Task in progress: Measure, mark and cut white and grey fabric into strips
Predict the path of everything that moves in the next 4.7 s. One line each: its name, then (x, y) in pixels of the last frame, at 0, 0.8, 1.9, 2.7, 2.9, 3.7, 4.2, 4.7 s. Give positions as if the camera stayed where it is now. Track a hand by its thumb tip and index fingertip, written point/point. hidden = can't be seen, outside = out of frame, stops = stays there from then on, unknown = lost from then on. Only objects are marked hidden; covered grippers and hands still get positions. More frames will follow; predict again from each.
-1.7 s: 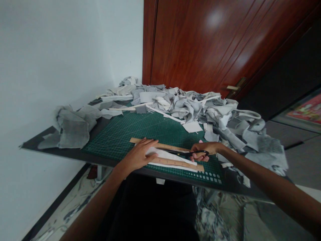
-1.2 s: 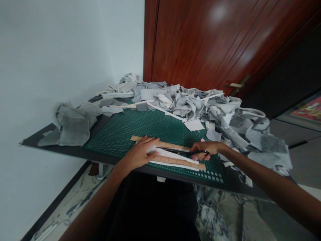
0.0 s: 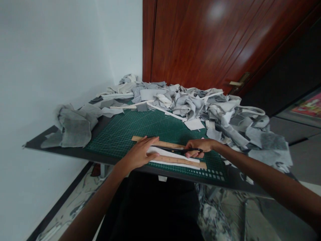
black scissors: (178, 151) (171, 148) (170, 150) (164, 147) (164, 146) (164, 146) (161, 145) (193, 132)
left hand: (158, 153)/(160, 139) (148, 152)/(149, 141) (147, 152)/(142, 129) (147, 154)/(136, 126) (147, 154)/(135, 126) (147, 154)/(136, 126) (147, 153)/(136, 126) (146, 152)/(142, 130)
right hand: (186, 158)/(192, 155) (180, 153)/(183, 157) (178, 153)/(182, 158) (172, 149)/(177, 155) (171, 152)/(177, 153) (171, 151)/(177, 152) (168, 153)/(174, 151) (199, 143)/(202, 141)

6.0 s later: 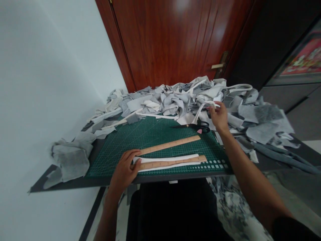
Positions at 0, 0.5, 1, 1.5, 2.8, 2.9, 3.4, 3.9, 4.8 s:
wooden ruler: (169, 163) (167, 163) (168, 160) (172, 155) (167, 153) (168, 153) (168, 159) stops
white fabric piece: (167, 160) (165, 160) (165, 157) (167, 154) (165, 151) (166, 151) (166, 155) stops
left hand: (140, 159)/(142, 154) (140, 159)/(141, 156) (141, 160)/(142, 153) (139, 162)/(141, 161) (142, 161)/(147, 160) (142, 161)/(148, 158) (143, 165)/(151, 159) (173, 168)/(179, 156) (150, 165)/(152, 156)
right hand: (210, 107)/(212, 103) (177, 157)/(176, 153) (180, 152)/(181, 154) (186, 146)/(185, 147) (186, 150)/(178, 148) (186, 151)/(179, 148) (182, 157)/(175, 155) (184, 159)/(171, 154) (184, 159)/(174, 155)

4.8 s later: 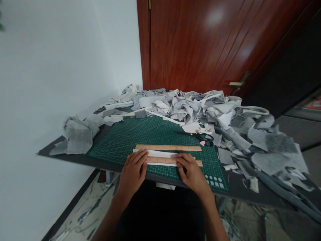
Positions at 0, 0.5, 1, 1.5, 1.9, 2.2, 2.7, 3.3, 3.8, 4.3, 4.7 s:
right hand: (179, 164)/(171, 158) (165, 174)/(158, 167) (164, 174)/(159, 167) (167, 179)/(159, 171) (170, 186)/(161, 171) (183, 186)/(179, 173) (193, 180)/(189, 175) (154, 175)/(150, 161) (180, 167)/(177, 157) stops

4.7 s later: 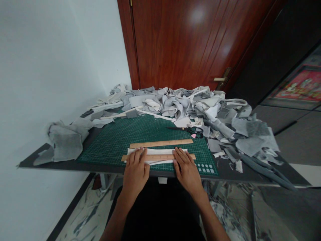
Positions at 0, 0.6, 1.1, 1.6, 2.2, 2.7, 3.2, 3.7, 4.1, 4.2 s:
wooden ruler: (159, 157) (160, 158) (159, 151) (160, 146) (158, 146) (158, 145) (160, 146) stops
wooden ruler: (161, 143) (161, 143) (164, 134) (157, 139) (155, 139) (155, 137) (161, 135) (165, 135) (168, 130) (167, 131)
white fabric piece: (159, 152) (159, 154) (159, 147) (158, 141) (157, 140) (157, 141) (158, 141) (160, 142) stops
left hand: (145, 162)/(147, 149) (148, 165)/(152, 159) (139, 153)/(150, 148) (147, 149)/(154, 147) (147, 149)/(154, 146) (149, 148)/(154, 144) (150, 149)/(155, 143) stops
right hand: (175, 162)/(171, 151) (173, 145)/(168, 143) (173, 137)/(171, 138) (169, 146)/(162, 143) (169, 146)/(164, 142) (169, 141)/(168, 142) (171, 144)/(168, 139) (174, 141)/(167, 135) (175, 136)/(168, 130) (174, 136)/(169, 131)

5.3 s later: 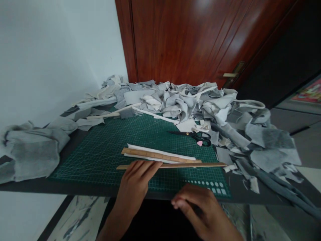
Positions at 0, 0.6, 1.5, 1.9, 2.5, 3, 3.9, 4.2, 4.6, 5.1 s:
wooden ruler: (161, 157) (161, 157) (162, 156) (161, 157) (162, 156) (160, 161) stops
wooden ruler: (172, 166) (161, 157) (161, 151) (160, 149) (161, 148) (158, 147) (161, 151) stops
left hand: (145, 172)/(163, 162) (145, 161)/(155, 155) (153, 166)/(162, 159) (153, 167)/(163, 159) (162, 164)/(162, 154) (164, 166)/(168, 159) (159, 168)/(168, 163) (153, 168)/(168, 163) (152, 167)/(168, 162) (157, 165)/(164, 164)
right hand: (177, 200)/(172, 207) (179, 164)/(173, 162) (173, 154)/(170, 153) (173, 153)/(171, 152) (173, 153)/(173, 152) (173, 152)/(172, 152) (175, 157)/(174, 155) (175, 156)/(174, 154) stops

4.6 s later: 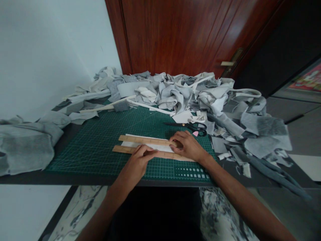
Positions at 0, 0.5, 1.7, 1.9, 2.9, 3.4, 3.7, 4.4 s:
wooden ruler: (155, 154) (155, 154) (150, 152) (150, 152) (132, 146) stops
wooden ruler: (156, 141) (155, 141) (154, 141) (155, 141) (136, 135) stops
white fabric piece: (156, 147) (157, 147) (156, 146) (156, 147) (137, 140) stops
left hand: (147, 157)/(162, 152) (152, 155)/(159, 154) (151, 147)/(165, 143) (155, 145)/(164, 144) (138, 136)/(143, 138) (143, 138)/(148, 137) (143, 140)/(149, 138) (141, 141)/(151, 134)
right hand: (172, 146)/(170, 143) (171, 146)/(172, 144) (173, 162)/(169, 157) (174, 162)/(168, 157) (152, 153)/(148, 151) (151, 153)/(147, 149) (166, 142)/(162, 138) (193, 136)/(192, 132)

